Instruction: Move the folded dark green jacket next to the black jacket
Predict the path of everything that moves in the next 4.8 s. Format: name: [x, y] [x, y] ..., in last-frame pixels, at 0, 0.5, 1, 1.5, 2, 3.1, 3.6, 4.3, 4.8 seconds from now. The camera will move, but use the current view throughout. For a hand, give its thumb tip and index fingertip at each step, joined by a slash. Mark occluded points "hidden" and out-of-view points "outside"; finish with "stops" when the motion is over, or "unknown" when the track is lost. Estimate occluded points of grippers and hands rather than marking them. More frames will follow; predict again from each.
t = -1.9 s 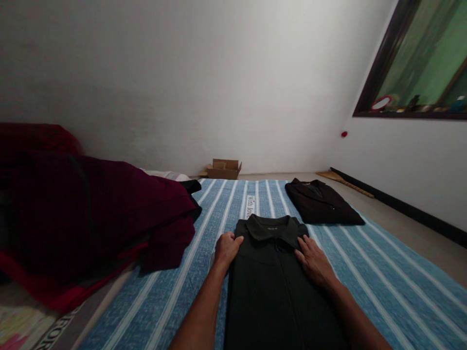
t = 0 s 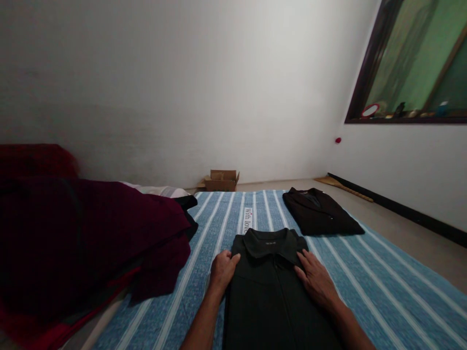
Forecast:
folded dark green jacket: [276, 305] [276, 305] [276, 305] [279, 305] [282, 301] [316, 205] [321, 208] stops
right hand: [296, 268]/[298, 254] [303, 263]/[302, 254] [313, 262]/[319, 272] [310, 268]/[314, 278] [311, 267]/[304, 251] [335, 183]/[326, 172] [338, 192]/[335, 187] [337, 200]/[342, 204] [340, 201]/[347, 205]

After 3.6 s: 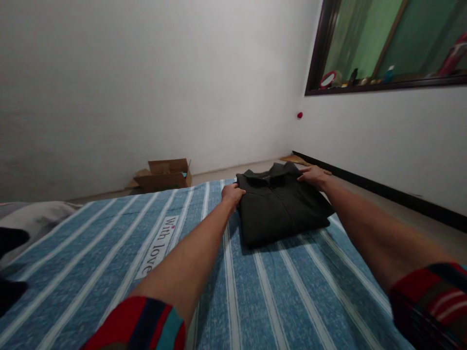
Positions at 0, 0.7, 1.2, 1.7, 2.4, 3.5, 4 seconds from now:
left hand: [248, 191]/[246, 185] [247, 201]/[244, 202] [253, 207]/[249, 207] [262, 222]/[258, 219] [260, 249]/[263, 262] unknown
right hand: [299, 180]/[294, 173] [298, 189]/[304, 193] [301, 190]/[310, 194] [268, 205]/[274, 197] [258, 231]/[264, 214] outside outside

